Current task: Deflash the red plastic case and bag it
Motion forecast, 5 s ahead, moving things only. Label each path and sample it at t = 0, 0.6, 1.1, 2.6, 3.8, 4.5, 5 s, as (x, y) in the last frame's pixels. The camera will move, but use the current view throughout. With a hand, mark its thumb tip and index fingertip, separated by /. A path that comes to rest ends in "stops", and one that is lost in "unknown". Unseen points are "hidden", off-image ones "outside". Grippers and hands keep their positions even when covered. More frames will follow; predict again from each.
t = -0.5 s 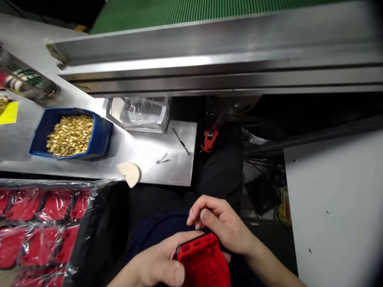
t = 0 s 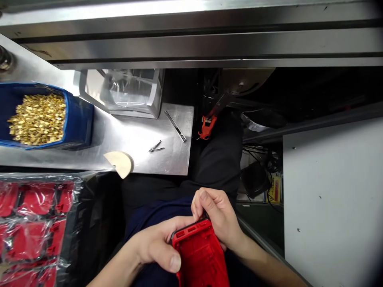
red and black plastic case: (200, 257) (199, 253) (200, 256) (192, 268) (183, 250) (190, 243) (185, 249)
small metal nail clipper: (156, 147) (156, 147) (156, 147) (156, 147) (187, 222) (188, 213) (179, 219)
left hand: (181, 275)/(221, 239) (176, 271)/(211, 242) (179, 274)/(216, 237) (178, 281)/(201, 267) (181, 270)/(195, 225) (188, 260)/(197, 219) (180, 259)/(201, 227)
right hand: (198, 192)/(199, 220) (200, 190)/(193, 219) (211, 200)/(196, 211) (171, 228)/(169, 236) (188, 235)/(186, 230) (194, 218)/(190, 217) (191, 225)/(181, 219)

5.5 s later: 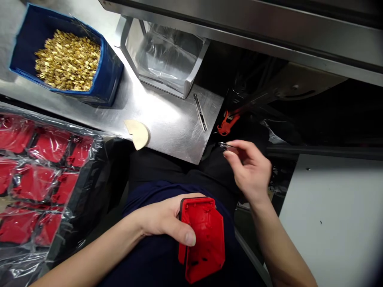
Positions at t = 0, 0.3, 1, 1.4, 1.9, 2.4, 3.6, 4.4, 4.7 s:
red and black plastic case: (202, 238) (202, 242) (192, 198) (195, 192) (201, 194) (202, 196) (198, 191) (197, 199) (193, 205)
small metal nail clipper: (224, 146) (182, 131) (179, 129) stops
left hand: (196, 251)/(217, 218) (194, 256)/(215, 215) (191, 176)/(192, 170) (191, 163)/(200, 170) (201, 184)/(209, 182) (204, 196)/(211, 182) (195, 175)/(205, 170) (197, 198)/(204, 176) (177, 169)/(191, 158)
right hand: (225, 156)/(226, 149) (181, 135)/(183, 131) (195, 226)/(195, 221) (197, 215)/(198, 219) (197, 202)/(195, 209) (208, 190)/(204, 214) (201, 206)/(194, 209) (197, 218)/(192, 218) (194, 232)/(192, 232)

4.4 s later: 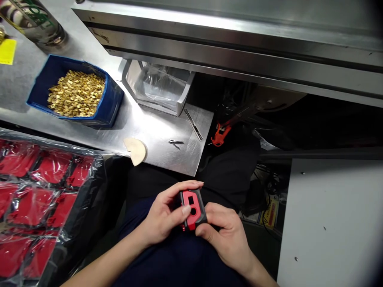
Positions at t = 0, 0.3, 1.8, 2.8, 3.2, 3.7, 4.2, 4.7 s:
red and black plastic case: (192, 210) (188, 215) (199, 218) (197, 240) (195, 238) (185, 223) (167, 211) (168, 220)
slim white utility knife: (193, 124) (193, 124) (193, 124) (193, 124) (193, 124) (193, 124) (188, 119) (208, 145)
left hand: (192, 208)/(198, 186) (173, 181)/(186, 170) (203, 240)/(208, 192) (186, 278)/(221, 202) (186, 277)/(221, 203) (190, 283)/(201, 198) (172, 254)/(174, 188) (177, 266)/(175, 192)
right hand: (192, 229)/(188, 230) (190, 242)/(188, 244) (214, 200)/(210, 196) (210, 271)/(229, 276) (209, 267)/(227, 275) (209, 158)/(204, 158) (189, 130)/(189, 130) (206, 149)/(207, 152)

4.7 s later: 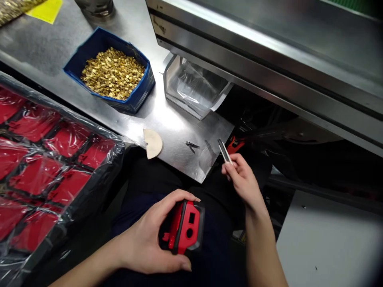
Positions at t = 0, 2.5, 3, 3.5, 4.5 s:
red and black plastic case: (184, 227) (202, 236) (200, 235) (201, 234) (189, 236)
slim white utility knife: (226, 156) hidden hidden (288, 244) (264, 273)
left hand: (191, 279)/(194, 199) (208, 265)/(208, 212) (210, 266)/(206, 211) (210, 270)/(206, 199) (200, 283)/(189, 203)

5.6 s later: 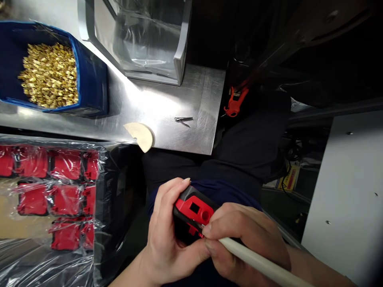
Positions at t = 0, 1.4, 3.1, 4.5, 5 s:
red and black plastic case: (194, 214) (196, 213) (197, 212) (198, 210) (201, 210)
slim white utility knife: (257, 261) (258, 260) hidden (268, 251) (252, 232)
left hand: (214, 235)/(187, 185) (214, 230)/(191, 183) (218, 234)/(191, 185) (223, 238)/(192, 181) (222, 232)/(198, 182)

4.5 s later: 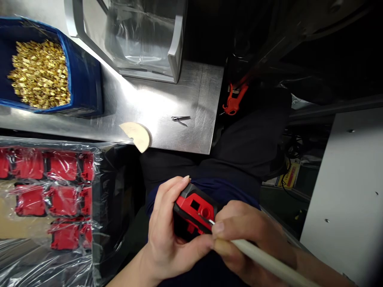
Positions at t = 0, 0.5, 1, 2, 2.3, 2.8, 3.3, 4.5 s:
red and black plastic case: (194, 213) (197, 212) (204, 217) (188, 212) (188, 215) (190, 216) (190, 215) (188, 212)
slim white utility knife: (263, 259) (248, 237) (242, 213) (287, 246) (281, 253) (267, 267) (245, 270) (238, 268)
left hand: (219, 240)/(187, 183) (219, 234)/(194, 184) (225, 242)/(201, 186) (208, 237)/(191, 179) (210, 243)/(192, 182) (210, 237)/(192, 184) (207, 233)/(191, 184) (205, 229)/(190, 183)
right hand: (219, 239)/(216, 238) (206, 217)/(200, 214) (211, 180)/(211, 182) (201, 226)/(198, 223) (200, 226)/(205, 224) (200, 237)/(201, 236) (196, 240)/(193, 237) (193, 242)/(194, 236)

